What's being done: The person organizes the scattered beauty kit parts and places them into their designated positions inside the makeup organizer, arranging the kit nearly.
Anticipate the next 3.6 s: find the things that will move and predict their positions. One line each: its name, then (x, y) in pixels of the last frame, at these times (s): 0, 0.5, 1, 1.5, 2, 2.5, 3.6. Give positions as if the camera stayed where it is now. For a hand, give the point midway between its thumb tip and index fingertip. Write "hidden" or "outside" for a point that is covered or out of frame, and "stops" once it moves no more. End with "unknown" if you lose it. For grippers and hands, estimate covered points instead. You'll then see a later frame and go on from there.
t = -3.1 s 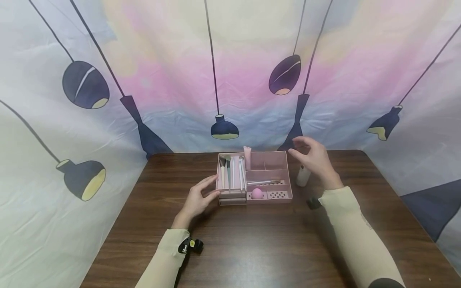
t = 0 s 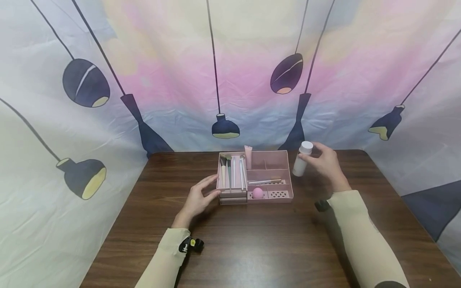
white cylindrical bottle: (303, 159) (296, 148) (286, 146) (278, 147) (275, 150) (274, 154) hidden
right hand: (299, 149) (290, 140) (281, 137) (273, 139) (271, 142) (270, 146) unknown

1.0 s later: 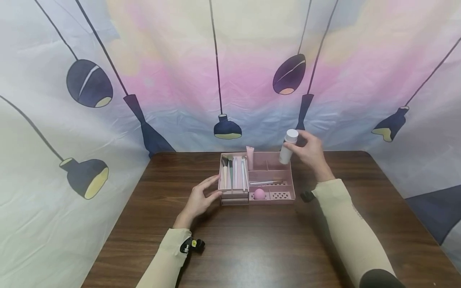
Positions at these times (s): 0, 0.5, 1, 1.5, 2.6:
white cylindrical bottle: (288, 147) (280, 148) (278, 152) (276, 155) hidden
right hand: (284, 138) (275, 140) (273, 143) (272, 147) unknown

